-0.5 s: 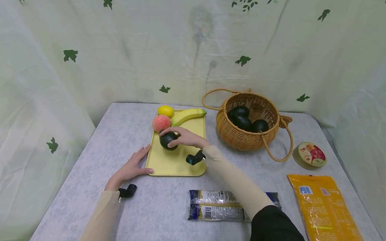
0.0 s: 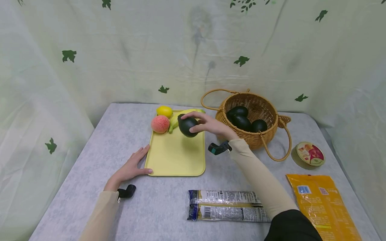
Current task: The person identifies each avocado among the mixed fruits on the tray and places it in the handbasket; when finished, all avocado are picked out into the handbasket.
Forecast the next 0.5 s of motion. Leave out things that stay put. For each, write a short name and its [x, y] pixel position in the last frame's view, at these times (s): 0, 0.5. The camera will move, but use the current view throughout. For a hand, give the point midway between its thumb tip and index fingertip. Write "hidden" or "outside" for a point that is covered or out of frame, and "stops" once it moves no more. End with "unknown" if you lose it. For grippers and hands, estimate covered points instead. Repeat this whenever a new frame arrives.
dark green avocado: [188, 125] [219, 111]
right hand: [180, 124] [213, 108]

